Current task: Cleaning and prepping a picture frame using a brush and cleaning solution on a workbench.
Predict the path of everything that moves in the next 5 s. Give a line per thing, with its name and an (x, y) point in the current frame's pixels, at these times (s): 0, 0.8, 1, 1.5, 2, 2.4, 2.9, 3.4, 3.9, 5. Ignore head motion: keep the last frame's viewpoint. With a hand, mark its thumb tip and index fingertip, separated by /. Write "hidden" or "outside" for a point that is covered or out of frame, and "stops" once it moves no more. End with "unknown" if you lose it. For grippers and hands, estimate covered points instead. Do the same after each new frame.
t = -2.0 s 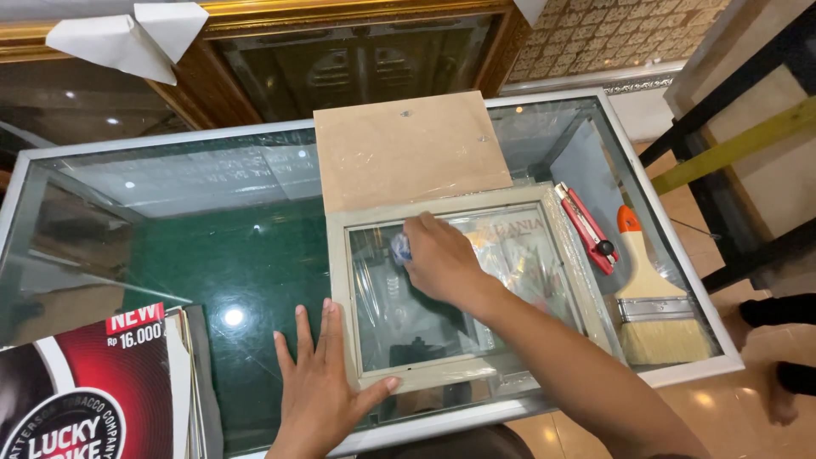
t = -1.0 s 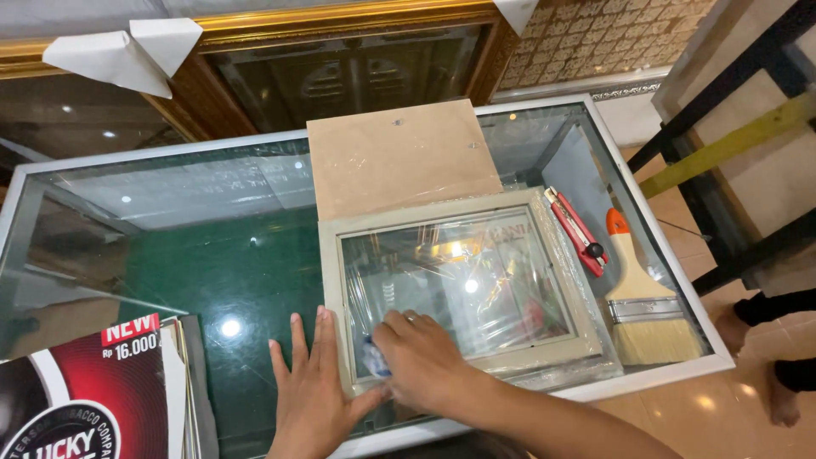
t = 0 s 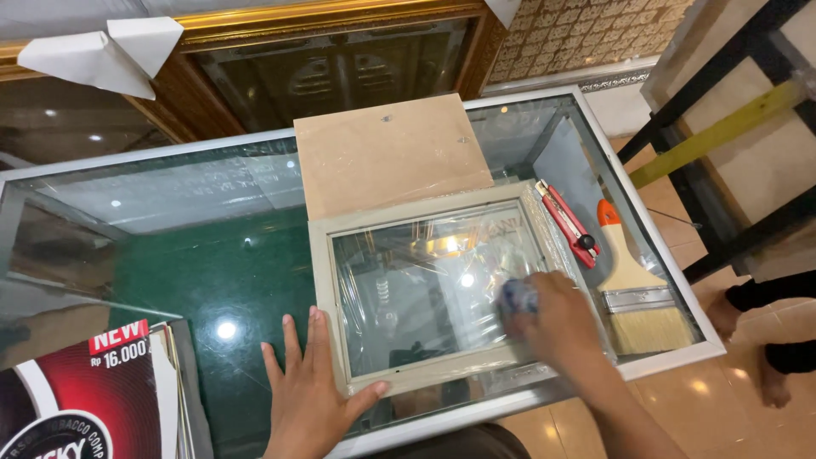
blue cleaning cloth: (516, 298) (497, 275) (506, 269) (442, 269) (411, 238) (349, 302) (493, 266) (444, 233) (370, 327) (332, 243)
left hand: (385, 384)/(319, 315) (386, 383)/(321, 314) (386, 383)/(322, 314) (384, 382)/(317, 314) (384, 382)/(319, 312) (386, 382)/(320, 312) (386, 384)/(316, 311) (387, 383)/(318, 310) (355, 366)/(327, 305) (338, 252)/(320, 229)
right hand: (517, 310)/(514, 289) (504, 293)/(503, 265) (510, 289)/(517, 266) (456, 288)/(449, 261) (430, 252)/(430, 233) (370, 307)/(357, 290) (488, 283)/(503, 257) (453, 249)/(458, 231) (372, 329)/(368, 306) (527, 214)/(546, 193)

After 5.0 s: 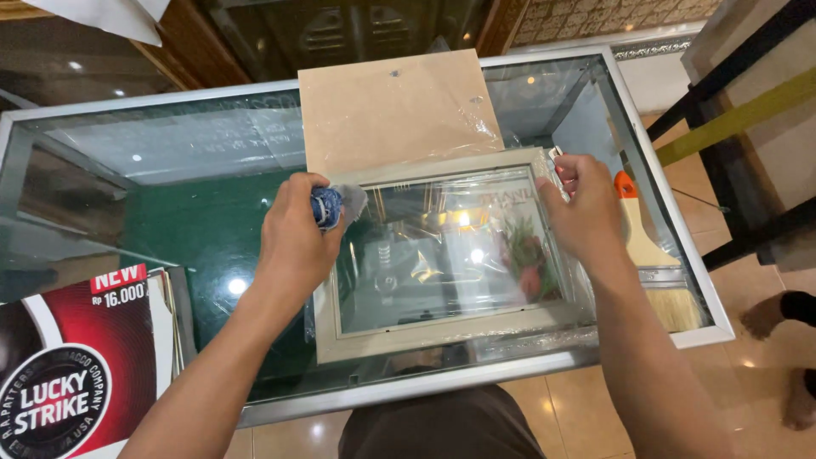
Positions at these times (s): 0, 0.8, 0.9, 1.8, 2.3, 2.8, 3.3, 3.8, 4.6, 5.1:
blue cleaning cloth: (333, 207) (498, 189) (519, 185) (548, 268) (514, 296) (359, 317) (434, 319) (443, 330) (459, 191) (331, 230)
left hand: (338, 216)/(322, 192) (481, 202)/(477, 189) (494, 195)/(493, 184) (530, 255)/(540, 256) (491, 293)/(518, 292) (331, 324)/(373, 307) (419, 331)/(382, 221) (430, 337)/(397, 277) (329, 273)/(315, 237) (327, 278)/(317, 237)
right hand: (536, 190)/(557, 169) (542, 209)/(546, 184) (541, 209)/(545, 184) (541, 208)/(544, 186) (542, 210)/(547, 187) (541, 208)/(546, 185) (434, 344)/(422, 262) (440, 342)/(435, 291) (472, 214)/(470, 187) (353, 247)/(337, 223)

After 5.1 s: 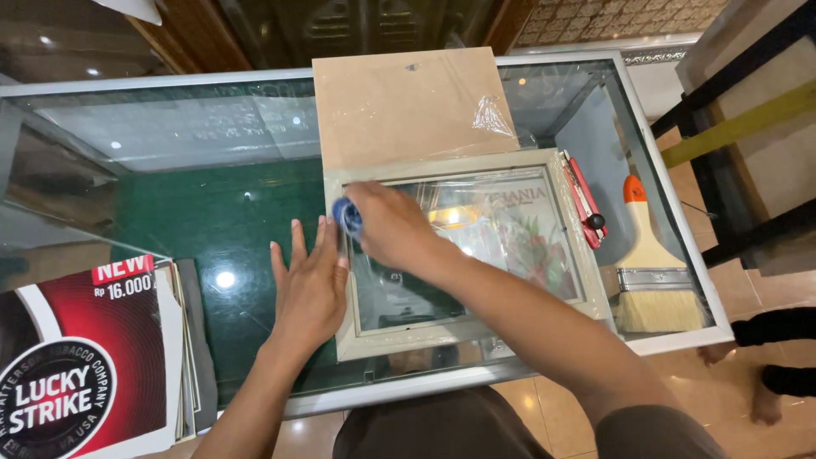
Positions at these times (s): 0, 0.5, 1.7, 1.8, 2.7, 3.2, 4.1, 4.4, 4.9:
blue cleaning cloth: (347, 215) (529, 263) (410, 259) (495, 227) (474, 211) (534, 198) (374, 326) (501, 287) (409, 301)
left hand: (341, 264)/(330, 222) (341, 262)/(327, 225) (408, 358)/(337, 263) (407, 358)/(337, 263) (407, 359)/(342, 263) (403, 359)/(338, 264) stops
right hand: (369, 233)/(353, 208) (539, 291)/(528, 255) (428, 284)/(416, 249) (496, 256)/(495, 227) (479, 236)/(487, 207) (528, 222)/(541, 194) (384, 355)/(375, 306) (514, 311)/(496, 271) (420, 316)/(425, 285)

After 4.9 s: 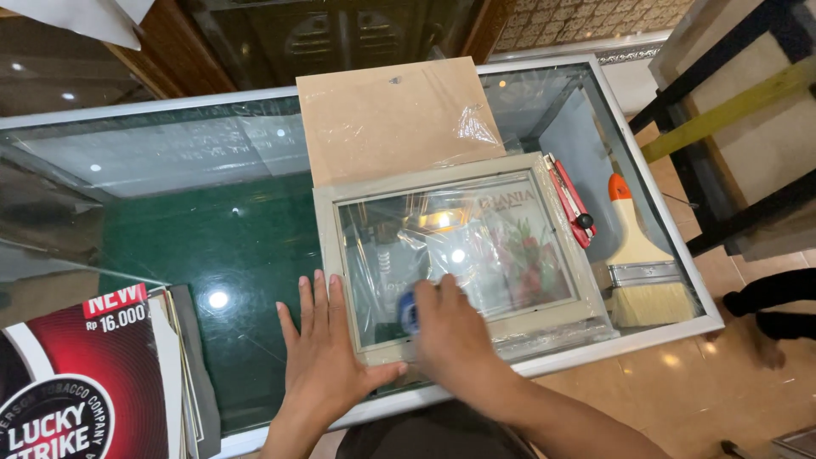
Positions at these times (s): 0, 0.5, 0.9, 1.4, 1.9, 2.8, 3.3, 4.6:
blue cleaning cloth: (409, 312) (559, 260) (377, 308) (446, 268) (552, 225) (529, 230) (509, 222) (366, 250)
left hand: (406, 369)/(333, 278) (406, 367)/(333, 277) (402, 370)/(337, 278) (410, 368)/(335, 277) (408, 367)/(335, 277) (334, 258)/(324, 217) (331, 252)/(323, 214) (351, 271)/(328, 226)
right hand: (421, 328)/(425, 296) (558, 293)/(559, 244) (403, 327)/(383, 297) (465, 295)/(461, 253) (547, 254)/(547, 216) (532, 256)/(536, 221) (508, 248)/(500, 210) (384, 272)/(379, 236)

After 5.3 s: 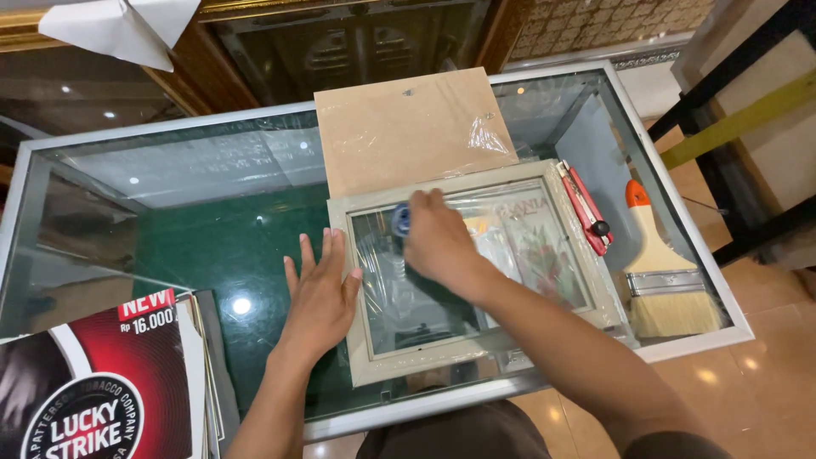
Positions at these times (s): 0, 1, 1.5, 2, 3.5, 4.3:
blue cleaning cloth: (402, 221) (371, 231) (353, 313) (513, 292) (537, 262) (565, 224)
left hand: (357, 269)/(338, 233) (413, 372)/(349, 290) (408, 380)/(343, 297) (412, 374)/(340, 294) stops
right hand: (418, 243)/(420, 212) (389, 251)/(390, 221) (371, 327)/(367, 298) (513, 306)/(509, 276) (558, 278)/(537, 247) (556, 232)/(557, 213)

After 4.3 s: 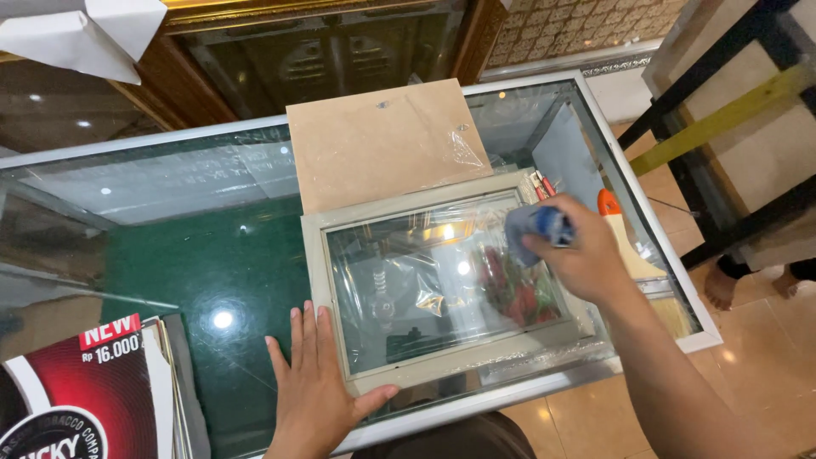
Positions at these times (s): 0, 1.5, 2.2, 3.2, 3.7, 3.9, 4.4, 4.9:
blue cleaning cloth: (538, 229) (464, 276) (359, 243) (386, 264) (460, 230) (362, 258) (358, 307) (469, 257)
right hand: (530, 238)/(529, 219) (453, 314)/(455, 267) (353, 274)/(352, 232) (375, 287)/(377, 241) (443, 244)/(467, 203) (358, 276)/(368, 229) (373, 308)/(353, 288) (456, 271)/(486, 258)

